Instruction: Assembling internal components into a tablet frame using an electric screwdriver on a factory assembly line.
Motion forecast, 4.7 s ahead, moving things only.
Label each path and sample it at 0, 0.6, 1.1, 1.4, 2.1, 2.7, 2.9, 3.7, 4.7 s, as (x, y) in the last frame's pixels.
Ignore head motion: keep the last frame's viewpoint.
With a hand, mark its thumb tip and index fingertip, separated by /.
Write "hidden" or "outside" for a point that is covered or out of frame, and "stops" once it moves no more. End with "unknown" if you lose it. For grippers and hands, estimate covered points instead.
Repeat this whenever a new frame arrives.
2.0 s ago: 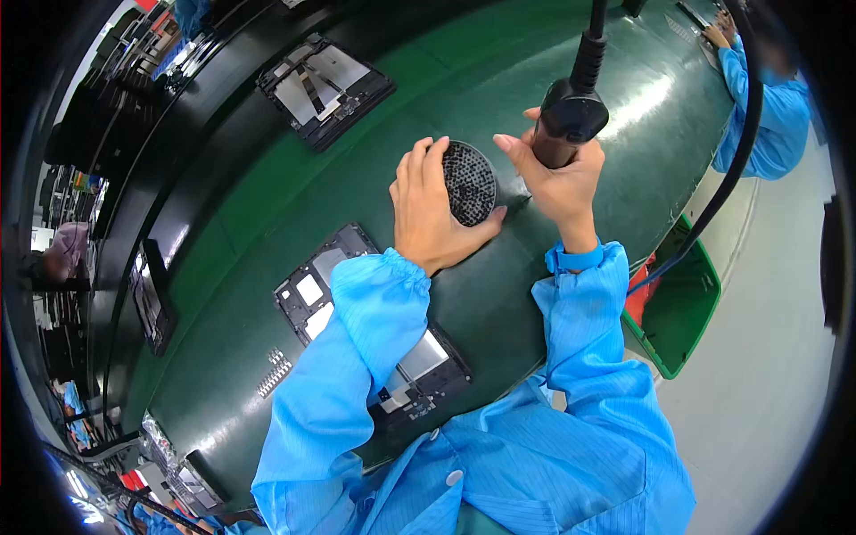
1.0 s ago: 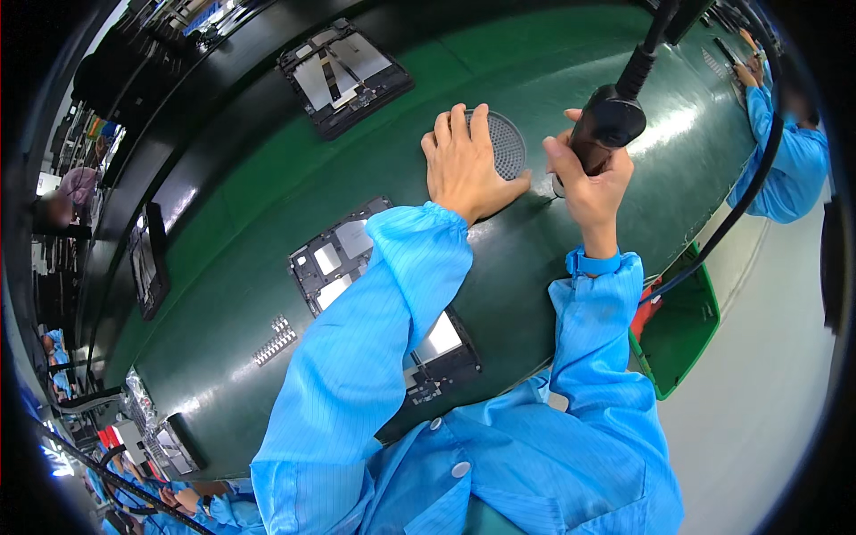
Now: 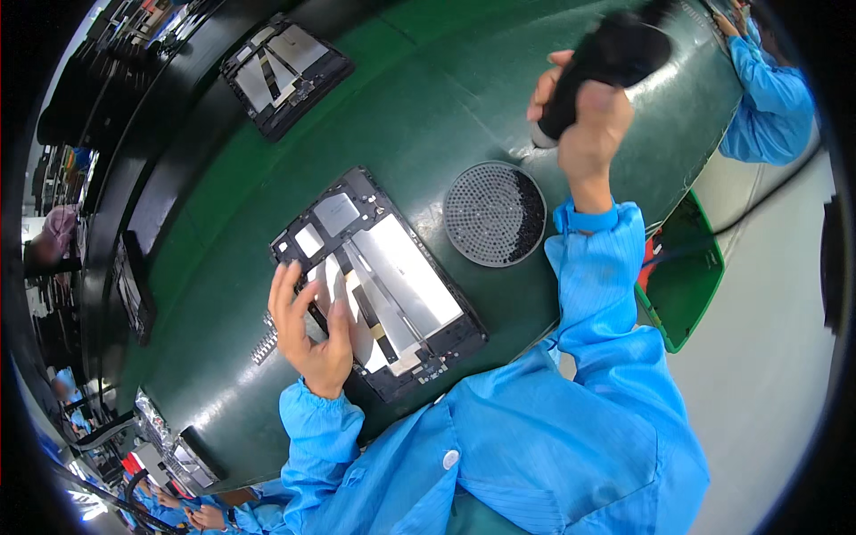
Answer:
black electric screwdriver: (599, 74) (553, 82) (550, 73) (559, 85) (557, 90) (582, 95) (559, 94) (603, 101) (335, 143)
open tablet frame: (379, 284) (397, 263) (398, 248) (403, 248) (379, 261) (379, 261) (379, 261) (379, 261) (371, 273)
small metal bracket: hidden hidden hidden hidden hidden hidden (297, 298) (347, 261) hidden
left hand: (336, 303)/(317, 284) (380, 295)/(349, 265) (382, 282)/(351, 254) (384, 277)/(363, 263) (296, 307)/(279, 306) (295, 292)/(288, 293) (304, 306)/(292, 296) (341, 268)/(334, 263) (363, 232)/(328, 177)
right hand: (582, 79)/(551, 57) (594, 112)/(483, 78) (579, 106)/(471, 79) (555, 129)/(511, 71) (483, 117)/(502, 83) (511, 117)/(526, 84) (478, 121)/(499, 85) (513, 112)/(542, 67) (294, 230)/(273, 182)

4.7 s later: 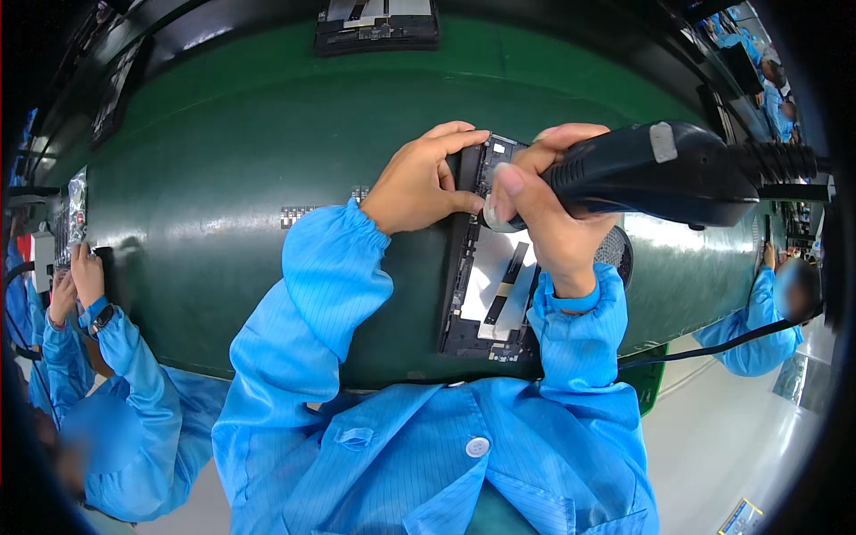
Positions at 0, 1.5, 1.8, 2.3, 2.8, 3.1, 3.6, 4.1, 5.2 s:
black electric screwdriver: (635, 174) (712, 248) (702, 236) (696, 229) (712, 260) (658, 200) (620, 181) (608, 241) (666, 243)
open tablet frame: (498, 254) (548, 265) (562, 255) (586, 252) (540, 267) (510, 269) (487, 266) (479, 268) (566, 26)
left hand: (475, 206)/(487, 139) (489, 200)/(477, 150) (471, 189)/(461, 155) (461, 203)/(462, 151) (462, 229)/(477, 158) (466, 222)/(475, 154) (467, 215)/(474, 151) (469, 212)/(473, 152) (455, 108)/(462, 85)
right hand: (502, 171)/(546, 127) (666, 215)/(691, 213) (643, 204)/(667, 199) (631, 199)/(656, 194) (657, 223)/(695, 214) (514, 194)/(560, 157) (468, 193)/(515, 157) (460, 214)/(496, 187) (596, 211)/(633, 197)

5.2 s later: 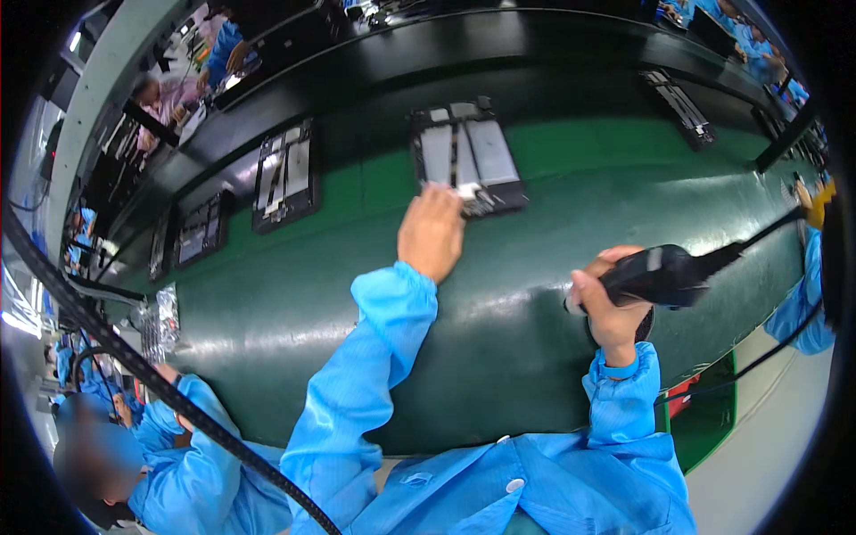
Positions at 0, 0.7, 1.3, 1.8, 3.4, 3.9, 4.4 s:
black electric screwdriver: (649, 278) (587, 264) (573, 261) (675, 253) (716, 256) (708, 252) (696, 243)
open tablet frame: (467, 158) (304, 176) stops
open tablet frame: (286, 174) (289, 170) (292, 165) (538, 314) (541, 326) stops
left hand: (459, 221)/(458, 201) (263, 232)/(269, 198) (232, 201)/(227, 183) (500, 397)/(517, 380) (533, 360)/(540, 354) (528, 366)/(528, 359) (440, 327)/(438, 323)
right hand: (575, 276)/(604, 251) (557, 296)/(576, 271) (547, 292)/(571, 270) (609, 261)/(625, 255) (653, 260)/(675, 239) (647, 253)/(668, 239) (633, 251)/(653, 235)

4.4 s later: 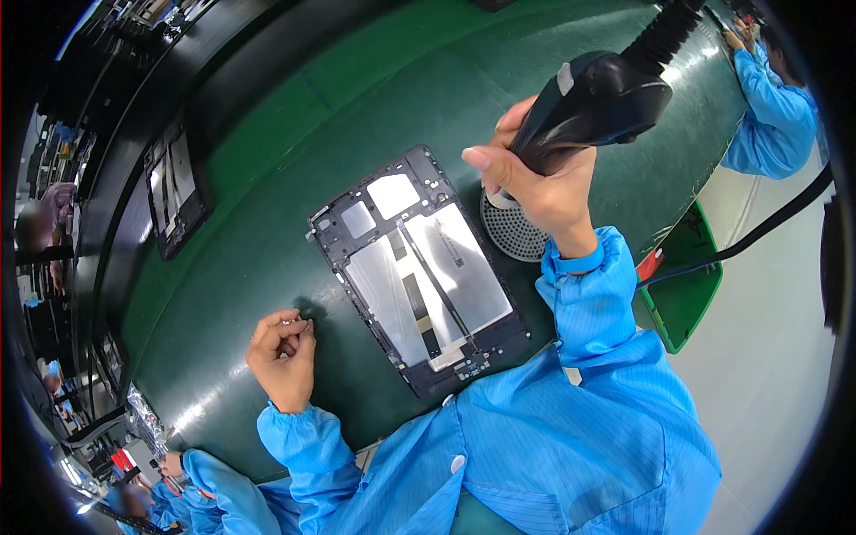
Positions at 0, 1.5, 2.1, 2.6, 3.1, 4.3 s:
black electric screwdriver: (582, 114) (605, 160) (457, 208) (334, 210) (306, 235) (305, 246)
small metal bracket: (300, 321) (325, 303) (352, 278) stops
left hand: (309, 326)/(304, 325) (321, 310)/(315, 301) (348, 288)/(343, 281) (351, 287)/(349, 278) (350, 285)/(353, 278) (353, 293)/(353, 279)
right hand: (474, 159)/(500, 124) (497, 164)/(534, 116) (339, 278)/(355, 207) (282, 287)/(284, 233) (274, 308)/(265, 260) (278, 304)/(267, 259)

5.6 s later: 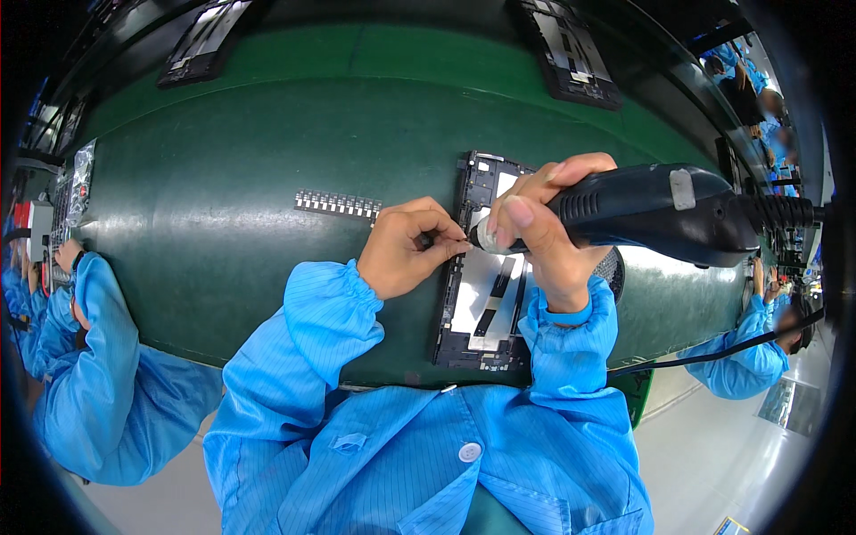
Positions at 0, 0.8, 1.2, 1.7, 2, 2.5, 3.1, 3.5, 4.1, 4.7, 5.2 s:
black electric screwdriver: (635, 211) (629, 212) (633, 211) (612, 176) (610, 178) (610, 182) (598, 181) (611, 186) (599, 187) (602, 202) (605, 207)
left hand: (460, 246)/(458, 238) (458, 247)/(457, 237) (454, 242)/(450, 231) (456, 240)/(442, 242) (456, 241)/(442, 243) (455, 242)/(441, 243) (454, 256)/(442, 245) (453, 253)/(440, 244) (450, 256)/(439, 248) (439, 270)/(437, 255) (430, 331)/(426, 308)
right hand: (504, 206)/(550, 169) (494, 207)/(539, 170) (501, 204)/(548, 167) (487, 176)/(528, 147) (487, 177)/(529, 147) (486, 180)/(529, 151) (454, 191)/(491, 156) (485, 186)/(526, 148) (472, 198)/(512, 159) (474, 203)/(517, 162) (475, 209)/(519, 164)

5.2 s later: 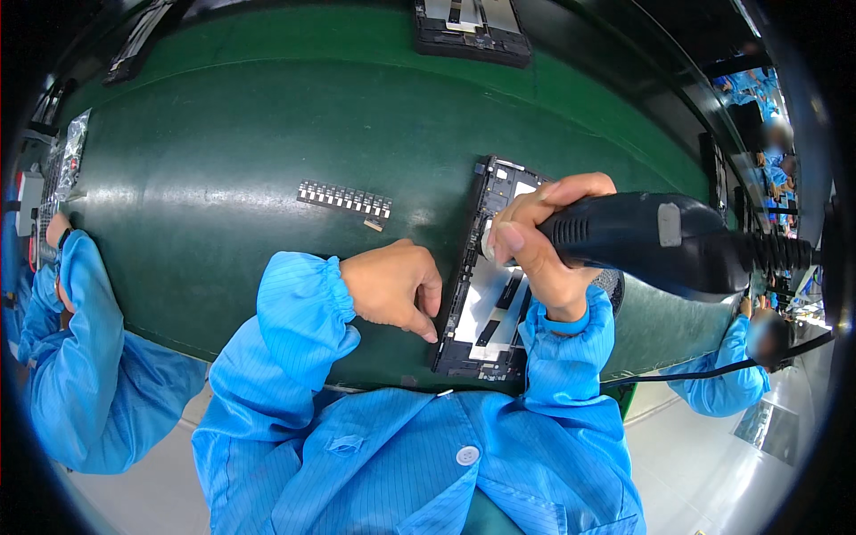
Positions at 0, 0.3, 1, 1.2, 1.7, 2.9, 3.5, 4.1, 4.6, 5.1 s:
black electric screwdriver: (631, 241) (632, 257) (627, 264) (615, 287) (688, 280) (599, 233) (616, 217) (652, 237) (664, 250) (672, 250)
open tablet frame: (492, 273) (492, 273) (492, 273) (492, 273) (512, 272) (499, 22) stops
open tablet frame: (471, 27) (471, 27) (471, 27) (471, 27) (471, 27) outside outside (585, 260) (574, 256) (574, 256)
left hand: (433, 340)/(429, 314) (434, 342)/(429, 321) (435, 338)/(429, 320) (432, 335)/(423, 322) (474, 392)/(482, 376) (329, 46)/outside outside (452, 334)/(481, 319) (381, 239)/(381, 222) (384, 251)/(390, 237)
right hand: (499, 227)/(551, 185) (492, 243)/(548, 191) (489, 247)/(545, 202) (478, 252)/(527, 221) (713, 329)/(662, 224) (581, 291)/(592, 244) (596, 266)/(624, 214) (619, 255)/(642, 226) (635, 257)/(645, 235) (643, 255)/(655, 236)

